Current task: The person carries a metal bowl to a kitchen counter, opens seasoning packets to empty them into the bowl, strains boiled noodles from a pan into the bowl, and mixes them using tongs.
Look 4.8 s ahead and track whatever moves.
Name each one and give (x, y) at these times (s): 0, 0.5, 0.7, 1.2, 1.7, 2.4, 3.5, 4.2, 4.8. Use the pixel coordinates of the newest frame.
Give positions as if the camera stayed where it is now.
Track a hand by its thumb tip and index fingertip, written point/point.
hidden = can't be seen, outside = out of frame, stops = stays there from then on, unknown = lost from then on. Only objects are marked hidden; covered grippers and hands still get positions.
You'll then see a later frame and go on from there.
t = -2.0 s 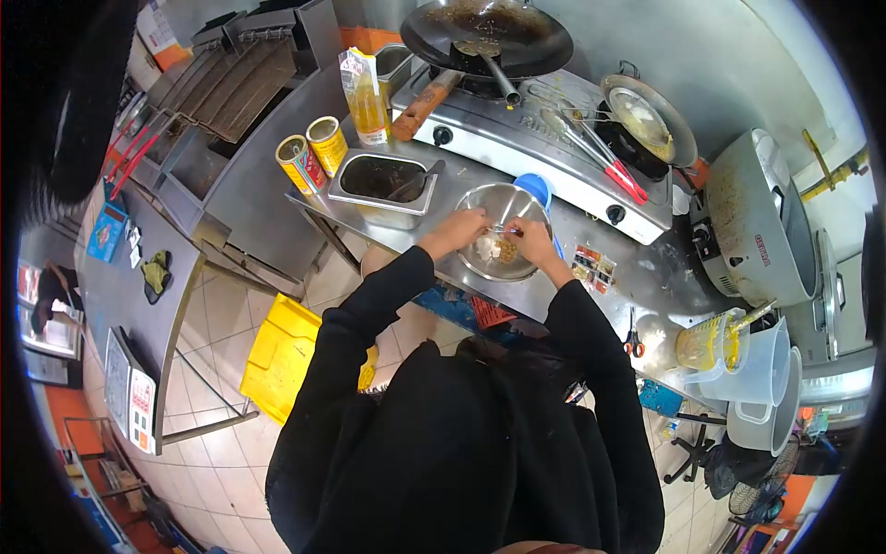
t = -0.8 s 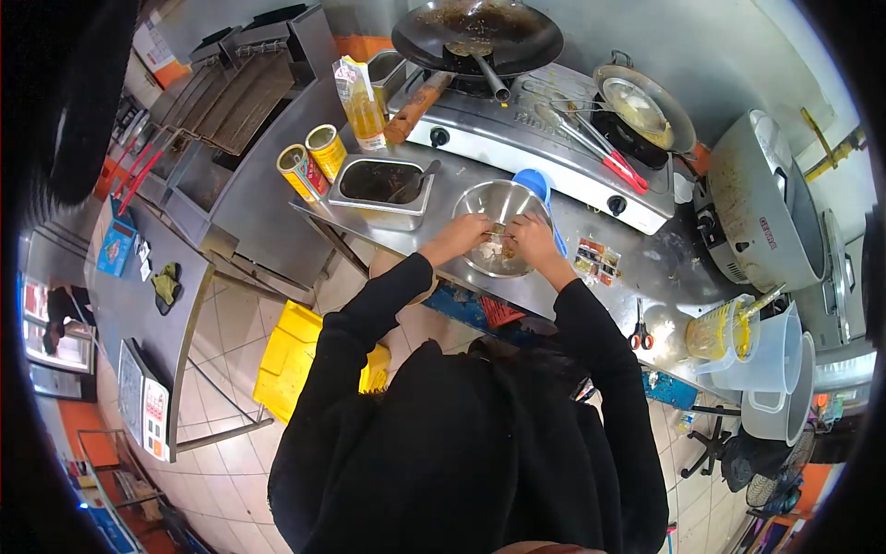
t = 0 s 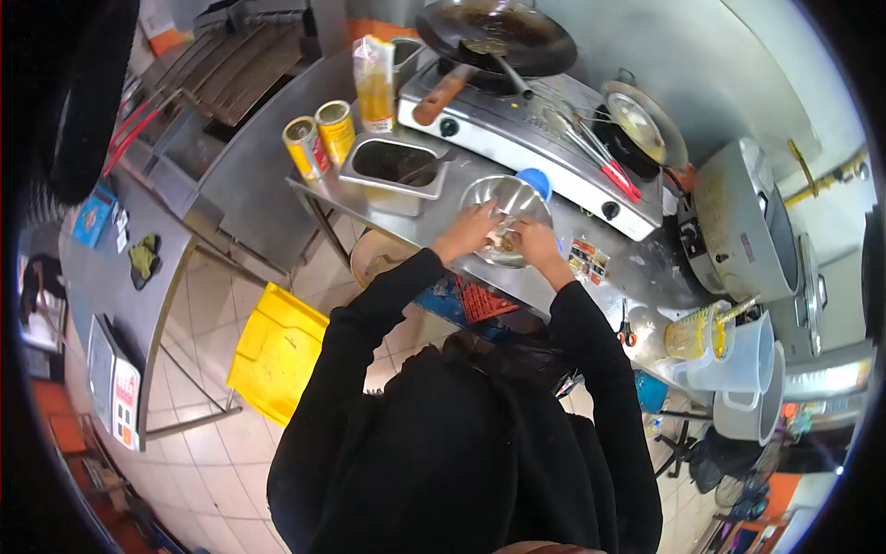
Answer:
silver foil seasoning sachet: (504, 226) (498, 219) (506, 228) (560, 228) (606, 420) (579, 385) hidden hidden hidden
clear three-section sauce packet: (580, 253) (580, 253) (580, 253) (580, 253) (580, 253) (580, 253) (609, 265) (599, 286) (586, 298)
left hand: (492, 241)/(504, 219) (445, 310)/(444, 291) (418, 347)/(417, 332) (420, 345)/(421, 335) (439, 382)/(437, 375) (445, 383)/(441, 378) (572, 309)/(575, 311) (586, 292)/(590, 285) (572, 295)/(571, 302)
right hand: (516, 236)/(514, 230) (505, 224)/(511, 222) (518, 223)/(522, 220) (573, 237)/(575, 228) (606, 426)/(606, 424) (581, 384)/(584, 382) (626, 278)/(621, 270) (597, 297)/(592, 293) (586, 311)/(564, 326)

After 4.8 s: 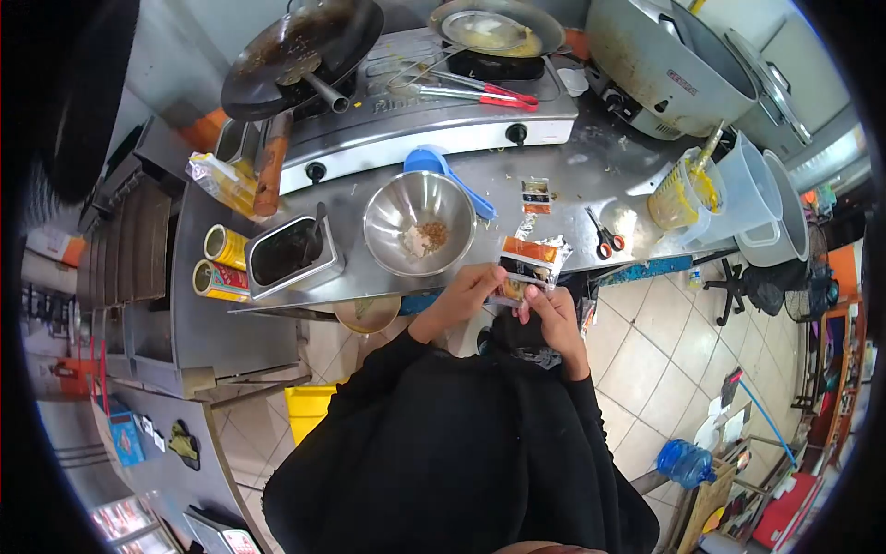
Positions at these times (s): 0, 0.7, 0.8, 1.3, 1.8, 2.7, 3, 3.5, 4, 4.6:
clear three-section sauce packet: (526, 269) (527, 283) (537, 284) (540, 296) (549, 286) (533, 313) (528, 302) (528, 285) (530, 272) (542, 236)
orange-handled scissors: (604, 237) (604, 237) (604, 237) (604, 237) (604, 237) (604, 237) (604, 237) (604, 237) (603, 235) (595, 291)
left hand: (506, 281)/(513, 283) (517, 297)/(524, 299) (518, 298)/(529, 295) (525, 306)/(537, 294) (534, 313)/(540, 300) (539, 301)/(537, 296) (525, 286)/(522, 284) (504, 279)/(516, 281) (526, 280)/(526, 263) (535, 234)/(544, 230)
right hand: (531, 289)/(520, 312) (541, 291)/(536, 309) (543, 293)/(536, 308) (547, 296)/(541, 312) (555, 299)/(552, 319) (544, 312)/(547, 308) (547, 308)/(549, 304) (553, 287)/(545, 277) (604, 248)/(614, 225) (579, 317)/(584, 283)

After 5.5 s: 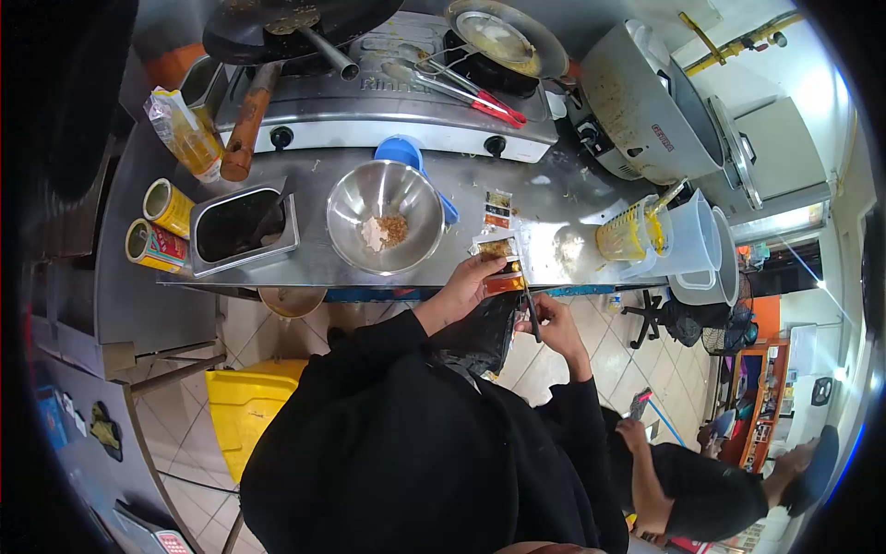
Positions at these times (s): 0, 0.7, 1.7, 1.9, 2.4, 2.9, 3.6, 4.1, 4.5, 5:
clear three-section sauce packet: (501, 266) (522, 287) (537, 347) (528, 343) (520, 320) (537, 324) (381, 211) (382, 217) (397, 225) (401, 215)
orange-handled scissors: (532, 307) (547, 314) (555, 355) (545, 351) (544, 326) (580, 293) (557, 272) (540, 258) stops
left hand: (500, 260)/(508, 255) (522, 280)/(528, 277) (541, 341)/(545, 345) (533, 338)/(535, 342) (524, 318)/(525, 321) (538, 319)/(544, 317) (374, 219)/(371, 208) (367, 220)/(366, 209) (386, 219)/(388, 214) (391, 227)/(394, 213)
right hand: (515, 326)/(527, 315) (528, 326)/(537, 321) (545, 353)/(545, 360) (536, 347)/(534, 356) (537, 320)/(537, 330) (575, 307)/(585, 310) (488, 223)/(491, 202) (401, 217)/(401, 210) (403, 231)/(402, 225) (404, 220)/(409, 203)

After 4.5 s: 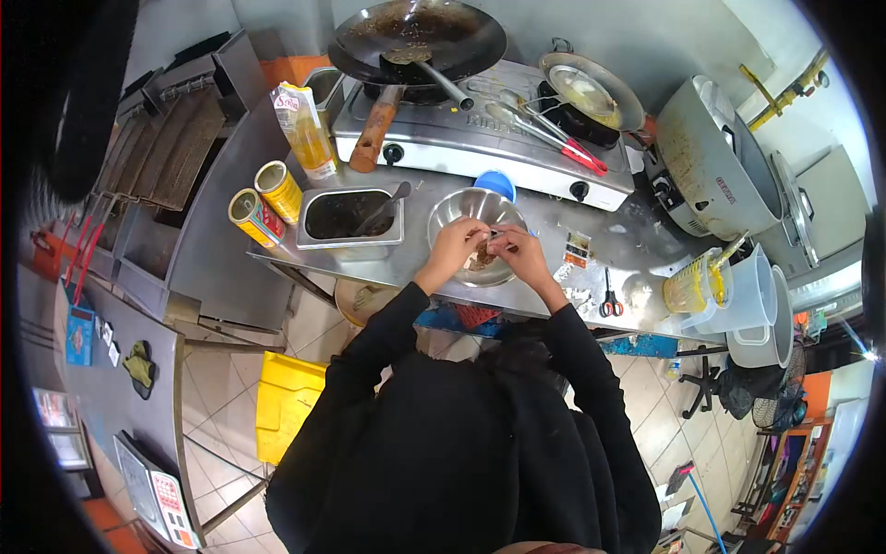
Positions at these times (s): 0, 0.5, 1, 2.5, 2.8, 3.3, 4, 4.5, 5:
clear three-section sauce packet: (491, 241) (496, 233) (485, 246) (482, 254) (477, 252) (479, 252) (558, 247) (602, 392) (613, 349)
left hand: (483, 234)/(484, 230) (486, 241)/(490, 230) (482, 240)/(482, 236) (480, 251)/(480, 250) (476, 252)/(474, 251) (476, 252)/(476, 248) (476, 274)/(477, 261) (555, 288)/(554, 285) (563, 298)/(564, 295)
right hand: (495, 248)/(495, 243) (497, 239)/(503, 225) (486, 244)/(487, 233) (481, 255)/(488, 252) (478, 257)/(485, 253) (480, 259)/(486, 255) (569, 253)/(569, 244) (608, 393)/(610, 395) (615, 342)/(608, 347)

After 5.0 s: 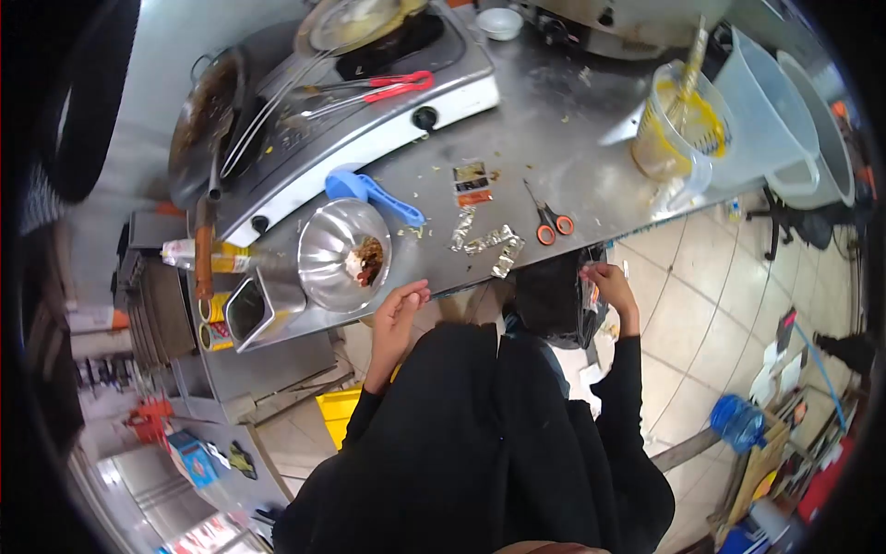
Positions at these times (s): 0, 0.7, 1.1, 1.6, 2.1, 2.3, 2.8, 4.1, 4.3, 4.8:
clear three-section sauce packet: (472, 183) (463, 179) (400, 276) (393, 301) (386, 299) (374, 302) (368, 309) (392, 328) (379, 330) (389, 345)
left hand: (415, 296)/(424, 284) (372, 339)/(377, 324) (340, 310)/(349, 289) (356, 318)/(371, 313) (355, 320)/(369, 329) (347, 333)/(366, 335) (348, 344)/(366, 326) (368, 360)/(383, 346) (361, 365)/(376, 347) (372, 375)/(387, 374)
right hand: (586, 267)/(584, 272) (463, 185)/(468, 182) (391, 261)/(393, 261) (373, 295)/(373, 283) (369, 319)/(385, 333) (366, 320)/(382, 336) (356, 327)/(370, 340) (375, 351)/(390, 357) (365, 359)/(384, 366) (378, 364)/(390, 362)

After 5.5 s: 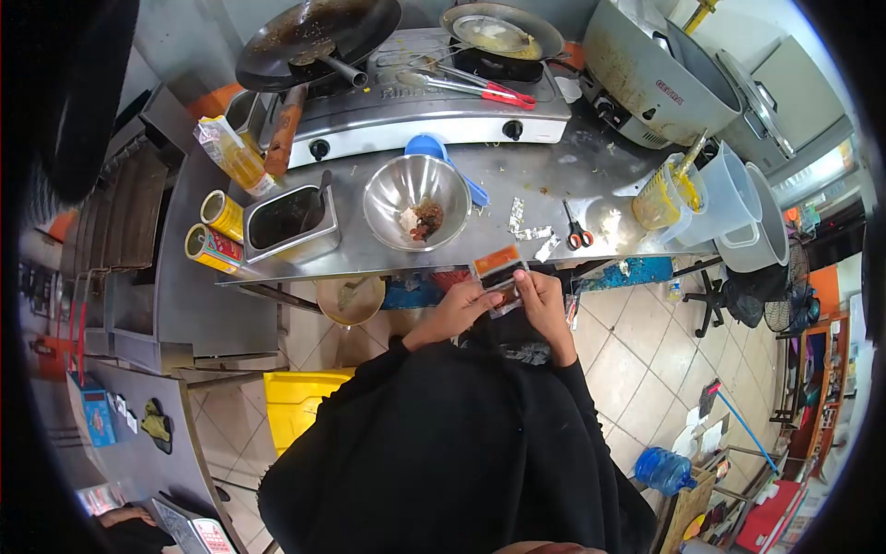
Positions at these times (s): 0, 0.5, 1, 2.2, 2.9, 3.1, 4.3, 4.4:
clear three-section sauce packet: (501, 278) (488, 273) (467, 287) (519, 284) (542, 261) (538, 267) (478, 203) (480, 196)
orange-handled scissors: (574, 230) (574, 230) (574, 230) (574, 230) (574, 230) (574, 230) (568, 209) (567, 207)
left hand: (496, 300)/(502, 295) (489, 302)/(493, 297) (459, 267)/(470, 261) (517, 265)/(509, 265) (516, 239)/(526, 253) (523, 265)/(537, 272) (474, 200)/(474, 183) (473, 193)/(474, 178)
right hand: (517, 274)/(518, 291) (507, 274)/(506, 285) (484, 284)/(489, 289) (531, 295)/(533, 292) (571, 269)/(572, 263) (566, 260)/(559, 249) (571, 228)/(567, 215) (564, 225)/(560, 204)

